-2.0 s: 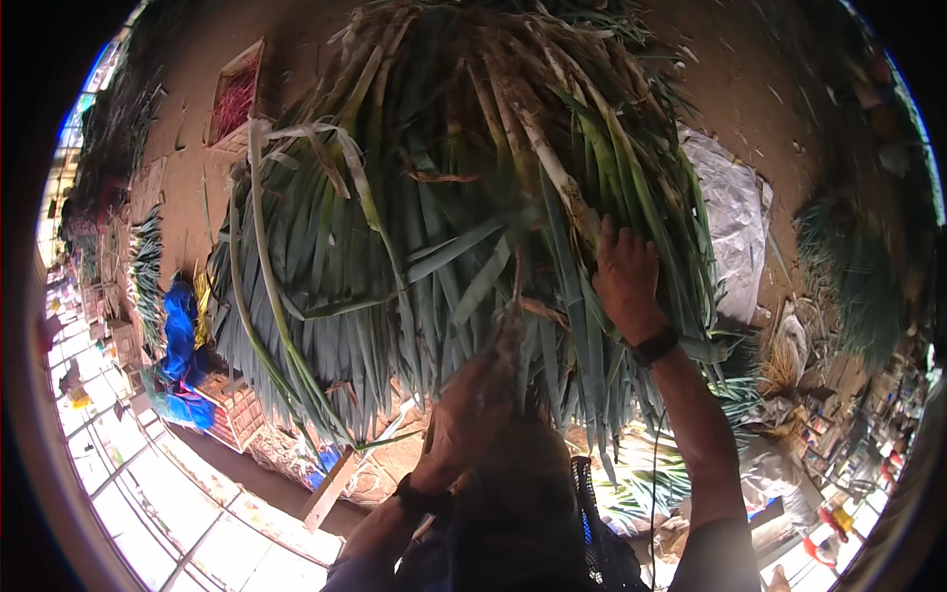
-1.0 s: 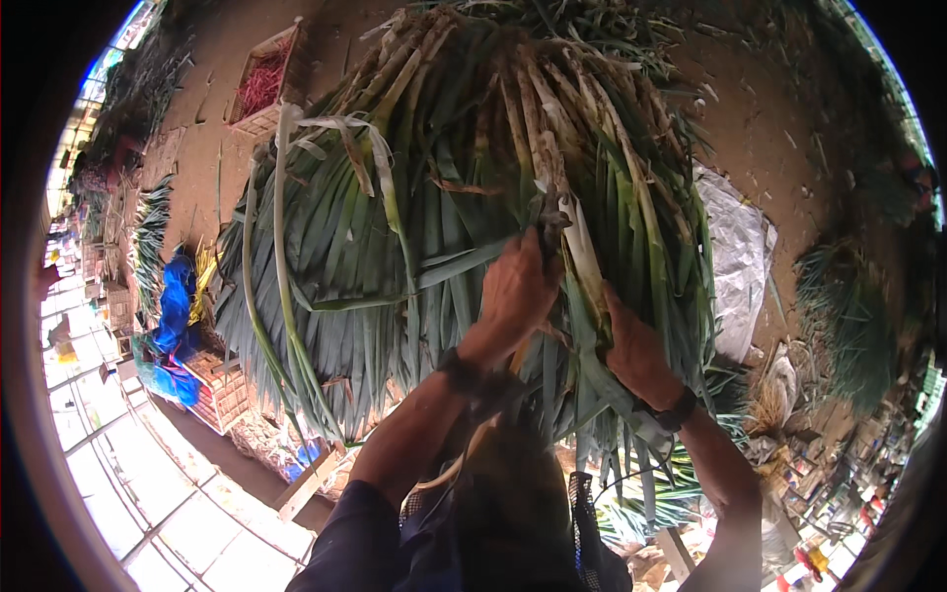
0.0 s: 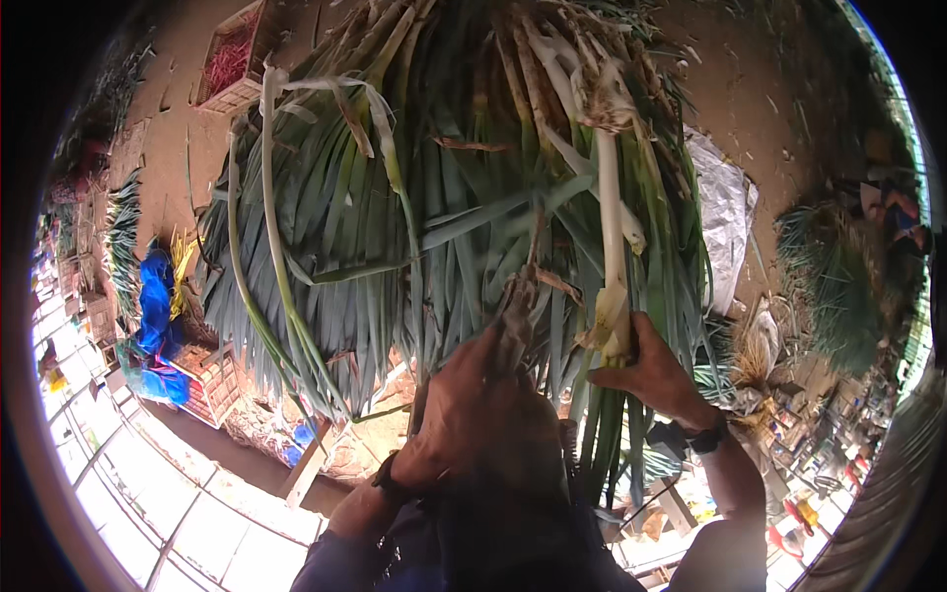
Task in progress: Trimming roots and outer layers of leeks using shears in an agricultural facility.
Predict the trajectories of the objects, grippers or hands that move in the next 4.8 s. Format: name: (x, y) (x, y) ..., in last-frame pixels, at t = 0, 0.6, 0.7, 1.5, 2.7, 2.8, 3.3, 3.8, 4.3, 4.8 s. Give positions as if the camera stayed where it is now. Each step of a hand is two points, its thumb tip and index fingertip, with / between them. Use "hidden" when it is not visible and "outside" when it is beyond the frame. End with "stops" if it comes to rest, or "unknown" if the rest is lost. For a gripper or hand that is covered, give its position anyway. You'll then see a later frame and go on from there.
metal trimming tool with long tip: (519, 303) (540, 312) (538, 304) (522, 208) (537, 299) (555, 302) (593, 326) (588, 229) (561, 263) (546, 223)
leek: (614, 311) (586, 322) (586, 322) (616, 299) (405, 208) stops
leek: hidden hidden hidden hidden (646, 206) (631, 231) (611, 273) (606, 300) (577, 317) (577, 319)
left hand: (506, 386)/(492, 329) (525, 400)/(517, 351) (528, 378)/(520, 330) (512, 272)/(507, 247) (518, 380)/(509, 325) (538, 386)/(533, 332) (574, 398)/(567, 348) (581, 277)/(576, 233) (550, 319)/(541, 274) (549, 259)/(540, 242)
right hand: (589, 373)/(611, 321) (579, 354)/(600, 308) (578, 353)/(600, 307) (593, 330)/(609, 278) (637, 231)/(662, 203) (631, 255)/(660, 220) (616, 327)/(638, 294) (606, 342)/(628, 305) (579, 347)/(592, 317) (580, 344)/(595, 314)

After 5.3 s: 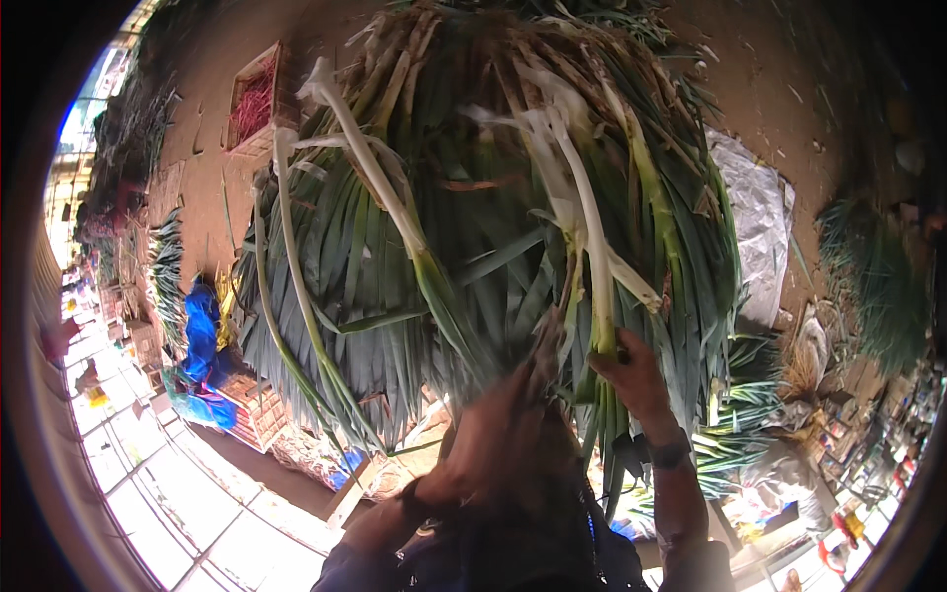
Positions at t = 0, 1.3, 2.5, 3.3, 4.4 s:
metal trimming tool with long tip: (545, 352) (451, 362) (597, 362) (603, 259) (607, 396)
leek: (602, 326) (447, 226) stops
leek: (651, 185) (651, 185) (648, 216) (637, 272) (683, 349)
left hand: (530, 416)/(523, 370) (461, 428)/(438, 381) (582, 429)/(570, 382) (605, 312)/(588, 277) (587, 467)/(584, 419)
right hand: (598, 358)/(603, 340) outside (655, 268)/(677, 210) (635, 337)/(652, 276) (686, 418)/(701, 391)

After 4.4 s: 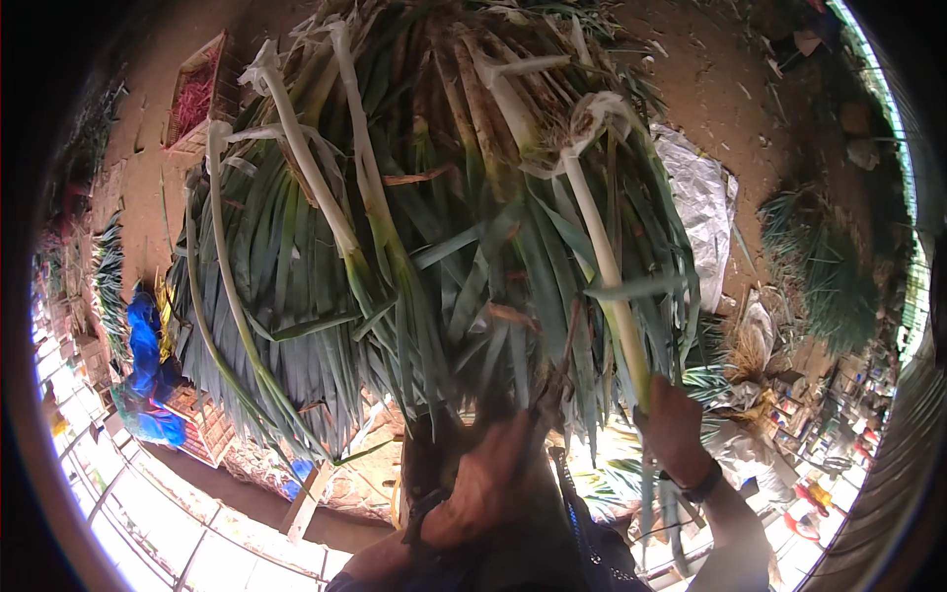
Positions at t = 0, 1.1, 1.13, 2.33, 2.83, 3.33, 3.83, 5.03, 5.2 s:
metal trimming tool with long tip: (553, 392) (309, 320) (312, 324) (489, 347) (488, 342) (508, 361) (535, 389) (503, 341) (507, 403)
leek: (629, 340) (393, 240) (375, 239) (398, 260) stops
thin leek: hidden hidden hidden hidden (650, 172) (615, 250) (567, 297) (553, 290) (547, 296)
left hand: (539, 464)/(532, 417) (350, 383)/(317, 331) (346, 387)/(311, 335) (482, 419)/(459, 370) (487, 418)/(464, 370) (504, 436)/(490, 384) (523, 456)/(510, 409) (495, 410)/(491, 359) (486, 470)/(484, 423)
right hand: (636, 408)/(650, 382) (416, 313)/(422, 236) (395, 307)/(403, 236) outside (662, 195)/(661, 189) (626, 258)/(614, 246) (580, 310)/(569, 294) (568, 332)/(564, 319) (547, 334)/(548, 309)

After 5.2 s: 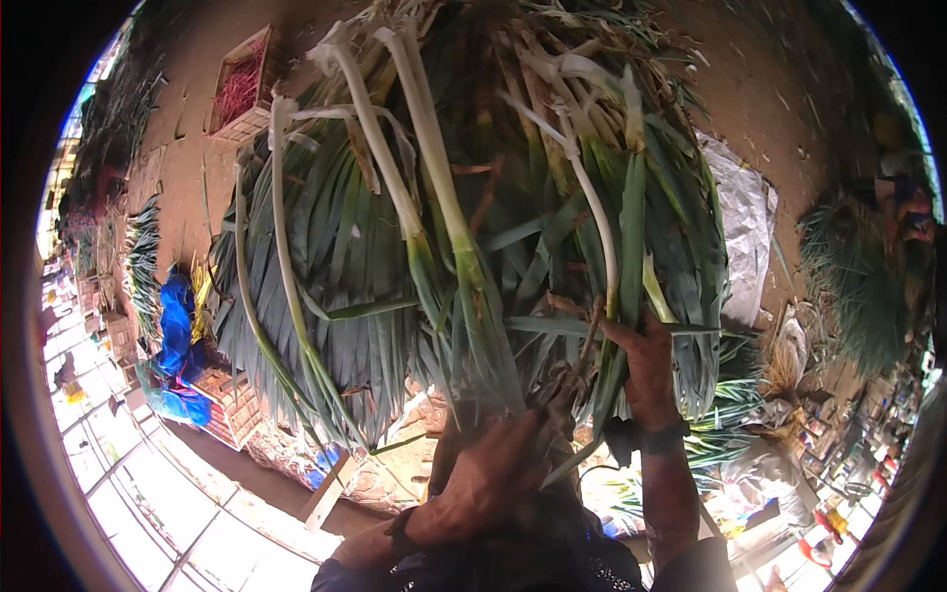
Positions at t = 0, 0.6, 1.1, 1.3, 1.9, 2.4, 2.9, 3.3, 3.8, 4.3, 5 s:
metal trimming tool with long tip: (567, 392) (259, 390) (387, 408) (465, 399) (564, 326) (593, 283) (600, 273) (595, 266) (485, 352) (409, 303) (591, 354)
thin leek: (611, 289) (276, 289) (296, 280) stops
leek: (592, 136) (592, 136) (592, 136) (592, 136) (627, 234) (635, 359) (644, 363) (646, 362) (660, 239) (446, 249) (446, 249)
leek: hidden hidden hidden hidden hidden hidden hidden hidden hidden (627, 201) (642, 240)
peeled leek leaf: (633, 192) (361, 219) (475, 89) outside hidden hidden hidden hidden hidden hidden hidden
left hand: (539, 461)/(543, 411) (292, 448)/(283, 417) (402, 473)/(372, 430) (475, 468)/(447, 422) (558, 401)/(541, 349) (590, 341)/(579, 292) (602, 322)/(595, 288) (593, 328)/(587, 292) (453, 400)/(445, 350) (422, 382)/(394, 331) (568, 425)/(569, 385)
right hand: (611, 325)/(611, 301) (278, 340)/(288, 294) outside (606, 3)/outside (626, 280)/(632, 245) (627, 406)/(632, 378) (645, 416)/(633, 389) (642, 414)/(633, 378) (607, 344)/(610, 239) (585, 246)/(607, 212) (672, 313)/(663, 295)

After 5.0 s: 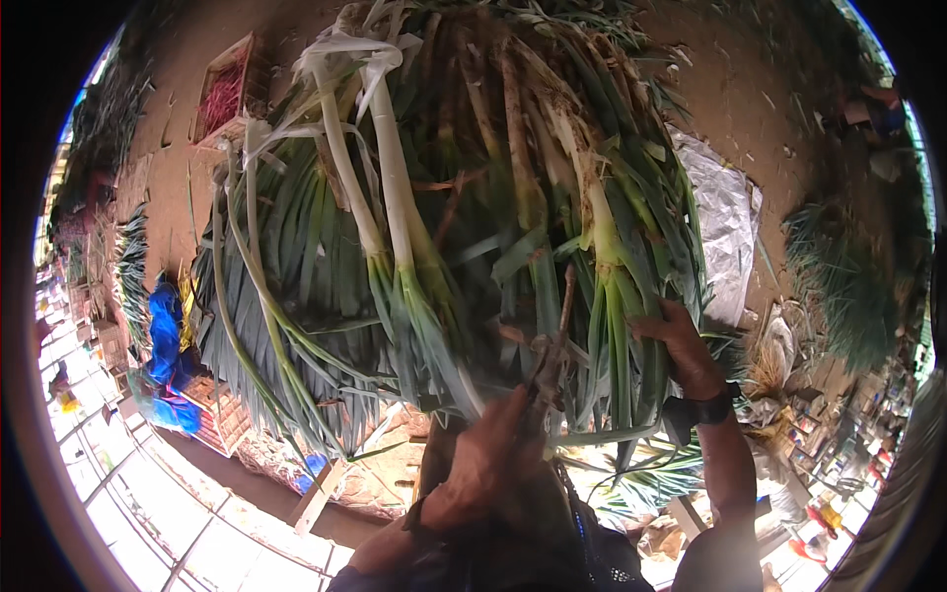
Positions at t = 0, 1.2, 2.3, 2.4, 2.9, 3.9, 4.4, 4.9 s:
metal trimming tool with long tip: (550, 367) (550, 359) (570, 213) (569, 209) (506, 288) (558, 389) (546, 275) (558, 395)
leek: (607, 249) (615, 242) (626, 337) (626, 336) (613, 276) (377, 263) stops
leek: hidden hidden hidden hidden hidden (580, 256) (596, 273) (623, 273)
left hand: (528, 436)/(528, 398) (537, 415)/(529, 370) (575, 248)/(563, 232) (576, 248)/(563, 237) (487, 376)/(469, 315) (543, 454)/(525, 407) (556, 346)/(533, 298) (538, 459)/(525, 411)
right hand: (634, 325)/(627, 305) (641, 266)/(665, 221) (615, 370)/(635, 324) (619, 370)/(639, 323) (566, 326)/(618, 221) (599, 327)/(613, 284) (621, 350)/(634, 306) (717, 237)/(697, 227)

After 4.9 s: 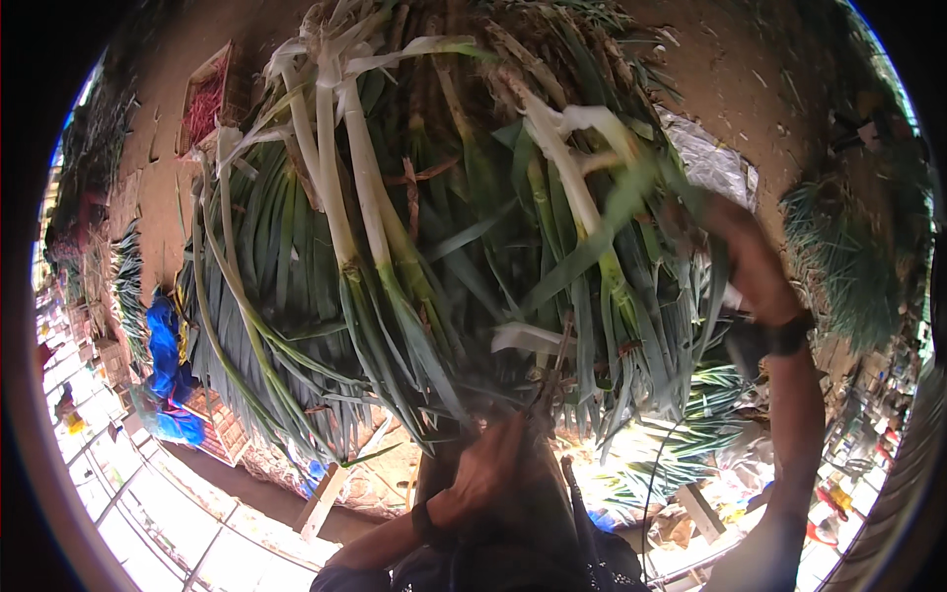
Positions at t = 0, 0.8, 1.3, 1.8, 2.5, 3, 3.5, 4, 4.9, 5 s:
metal trimming tool with long tip: (546, 392) (566, 274) (569, 222) (435, 286) (477, 316) (558, 348) (573, 331) (521, 181) (349, 277) (235, 290)
leek: (607, 259) (619, 325) (626, 332) (503, 174) (371, 261) (371, 261) (371, 261) (371, 261) (371, 261) hidden
leek: hidden hidden hidden hidden (569, 170) (586, 244) (587, 247) (604, 282) (490, 393) (376, 318)
left hand: (529, 460)/(512, 411) (565, 338)/(550, 289) (571, 265)/(558, 251) (450, 375)/(420, 313) (478, 401)/(447, 349) (554, 421)/(537, 373) (570, 408)/(558, 358) (539, 224)/(520, 202) (364, 342)/(348, 295) (275, 353)/(263, 317)
right hand: (709, 215)/(685, 205) (608, 378)/(634, 318) (613, 389)/(641, 323) (498, 305)/(579, 114) (566, 211)/(587, 175) (600, 287)/(611, 246) (604, 294)/(616, 265) (607, 336)/(628, 292) (469, 469)/(487, 388) (377, 404)/(398, 326)

